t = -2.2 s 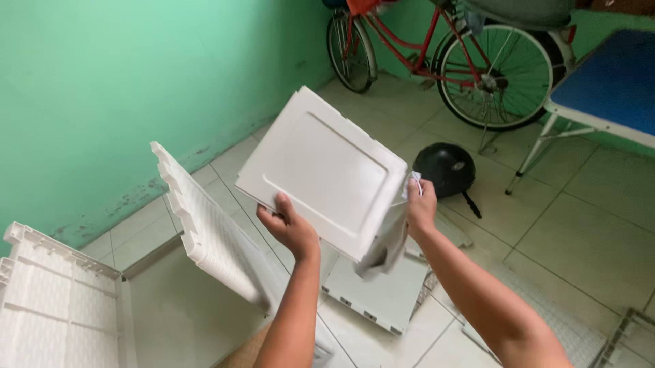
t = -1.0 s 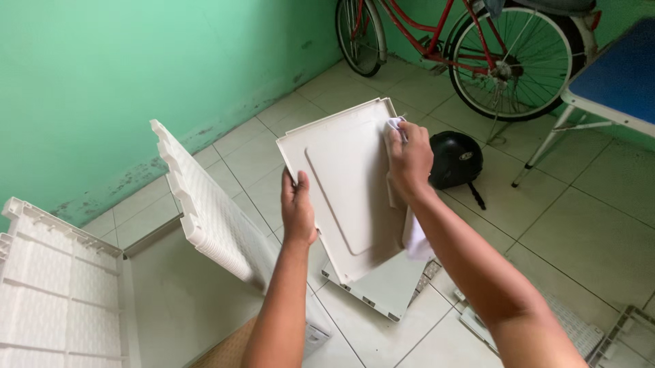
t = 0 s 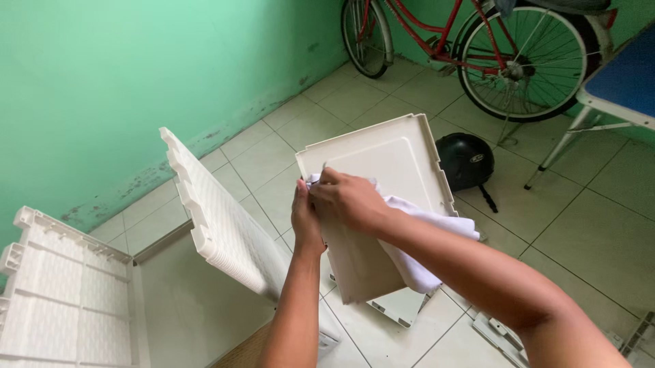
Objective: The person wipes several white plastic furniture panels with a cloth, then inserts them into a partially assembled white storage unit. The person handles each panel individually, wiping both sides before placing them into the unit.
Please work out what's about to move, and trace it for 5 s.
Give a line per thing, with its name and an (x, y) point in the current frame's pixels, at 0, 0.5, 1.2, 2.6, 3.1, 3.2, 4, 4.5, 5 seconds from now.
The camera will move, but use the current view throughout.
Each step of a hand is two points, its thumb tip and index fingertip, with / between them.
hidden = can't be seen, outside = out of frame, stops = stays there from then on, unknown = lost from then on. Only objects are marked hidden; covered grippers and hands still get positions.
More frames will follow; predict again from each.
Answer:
white plastic panel with raised rectangle: (377, 199) (372, 174) (340, 166) (354, 182) (347, 179) (347, 182) (391, 203) (355, 187) (365, 171)
white wiping cloth: (425, 235) (417, 222) (441, 269) (407, 213) (407, 226) (407, 231) (433, 255) (435, 250) (438, 259)
left hand: (300, 180)/(322, 173) (292, 161)/(303, 153) (287, 158)/(276, 143) (297, 180)/(299, 169) (281, 175)/(289, 166) (283, 175)/(290, 166) (350, 182)/(354, 179) (319, 192)/(312, 186) (314, 197)/(308, 194)
right hand: (316, 187)/(308, 182) (329, 213)/(326, 207) (405, 197)/(406, 200) (331, 213)/(330, 206) (358, 252)/(357, 244) (367, 240)/(367, 236) (431, 177)/(434, 176) (419, 202)/(429, 195) (420, 182)/(411, 188)

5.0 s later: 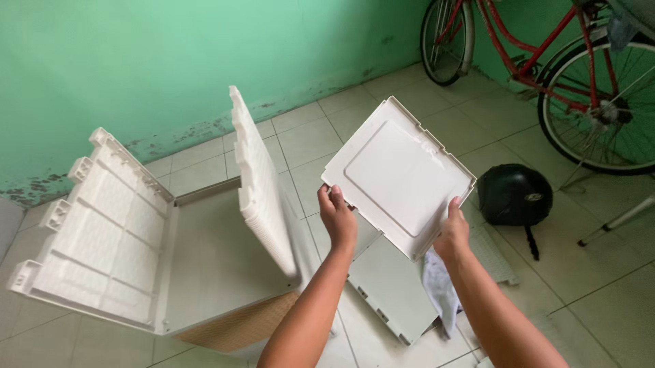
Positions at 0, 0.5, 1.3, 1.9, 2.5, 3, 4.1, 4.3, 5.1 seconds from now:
white plastic panel with raised rectangle: (398, 176) (391, 160) outside outside (26, 36) (132, 38) (225, 56) (238, 66) (317, 77)
left hand: (336, 188)/(332, 183) (332, 182)/(309, 156) (56, 93)/(103, 85) outside outside/(20, 113) (99, 74)/(128, 73) (283, 16)/(304, 27) (309, 31)/(326, 50) (384, 50)/(383, 92)
right hand: (455, 202)/(444, 205) (458, 179)/(447, 181) outside outside/(211, 10) outside outside/(128, 10) (216, 9)/(247, 23) (226, 24)/(254, 33) (301, 63)/(332, 64)

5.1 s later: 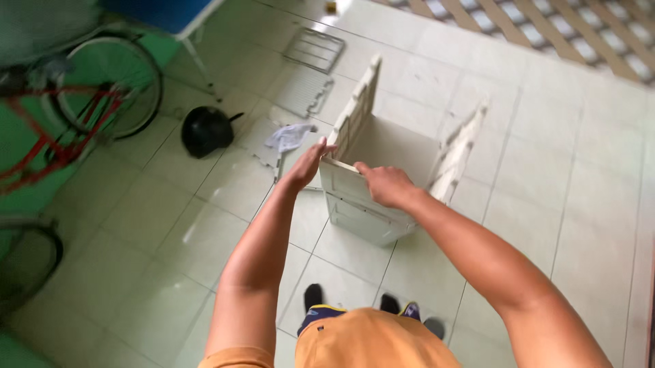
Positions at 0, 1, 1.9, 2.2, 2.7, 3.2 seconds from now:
white plastic panel with raised rectangle: (358, 190) (373, 180) (374, 183) (372, 181) (359, 186) (367, 187)
left hand: (324, 145)/(334, 151) (330, 152)/(335, 145) (327, 158)/(336, 150) stops
right hand: (372, 184)/(357, 166) (383, 173)/(385, 165) (385, 177)/(387, 167) (388, 179)/(389, 169) (376, 189)/(376, 175) (381, 186)/(381, 175)

